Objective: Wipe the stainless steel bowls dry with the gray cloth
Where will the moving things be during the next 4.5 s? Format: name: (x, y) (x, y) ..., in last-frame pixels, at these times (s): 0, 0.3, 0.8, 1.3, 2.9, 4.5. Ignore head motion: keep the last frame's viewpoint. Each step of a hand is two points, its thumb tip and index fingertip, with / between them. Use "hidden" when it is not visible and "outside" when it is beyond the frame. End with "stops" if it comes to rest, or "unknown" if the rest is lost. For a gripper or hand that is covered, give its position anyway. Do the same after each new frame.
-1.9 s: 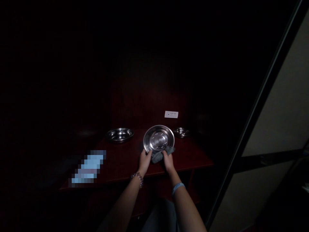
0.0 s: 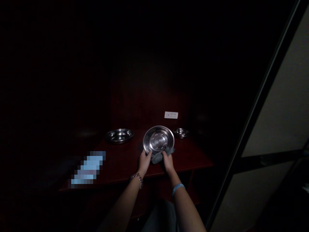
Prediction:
left hand: (152, 151)/(151, 147) (152, 151)/(151, 147) (152, 151)/(151, 148) (152, 150)/(150, 145) (145, 147)/(148, 148) (151, 147)/(152, 151)

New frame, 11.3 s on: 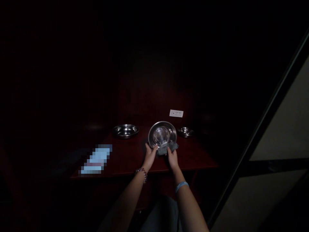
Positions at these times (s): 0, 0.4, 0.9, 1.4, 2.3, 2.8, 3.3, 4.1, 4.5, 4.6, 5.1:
left hand: (156, 145)/(151, 140) (156, 144)/(155, 140) (155, 144)/(154, 142) (156, 146)/(156, 144) (160, 147)/(158, 145) (152, 143)/(154, 144) (159, 147)/(158, 146) (152, 143)/(154, 143) (159, 147)/(159, 148) (158, 146)/(159, 149) (151, 143)/(155, 147)

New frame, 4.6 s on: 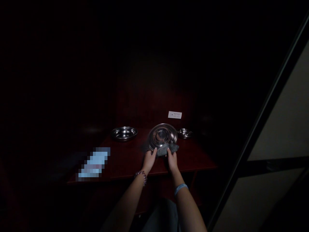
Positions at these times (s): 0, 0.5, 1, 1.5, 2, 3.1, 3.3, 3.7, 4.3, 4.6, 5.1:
left hand: (157, 148)/(158, 150) (150, 145)/(154, 149) (158, 148)/(160, 152) (152, 145)/(155, 153) (157, 148)/(158, 150) (158, 149)/(159, 154) (158, 150)/(159, 154) (158, 150)/(159, 154) (158, 149)/(159, 152) (157, 148)/(158, 154) (155, 145)/(157, 150)
right hand: (168, 148)/(167, 148) (167, 148)/(166, 148) (168, 148)/(167, 147) (167, 148)/(166, 148) (168, 148)/(167, 147) (161, 149)/(166, 144) (162, 149)/(166, 144) (162, 150)/(166, 144) (163, 150)/(167, 146) (164, 149)/(170, 145) (166, 149)/(172, 144)

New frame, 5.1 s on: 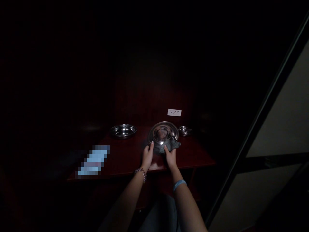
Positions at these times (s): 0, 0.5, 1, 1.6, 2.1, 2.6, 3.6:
large stainless steel bowl: (164, 134) (164, 135) (163, 134) (161, 135) (160, 135) (160, 136) (154, 136)
gray cloth: (168, 146) (169, 145) (169, 146) (170, 145) (169, 145) (168, 146) (164, 151)
left hand: (154, 143)/(156, 147) (160, 148)/(160, 152) (158, 146)/(156, 155) (159, 147)/(157, 152) (159, 149)/(157, 151) (153, 144)/(154, 144) (146, 145)/(150, 147)
right hand: (165, 146)/(171, 141) (166, 146)/(172, 141) (166, 145)/(171, 142) (167, 146)/(173, 141) (166, 146)/(172, 141) (166, 146)/(171, 141) (161, 148)/(162, 145)

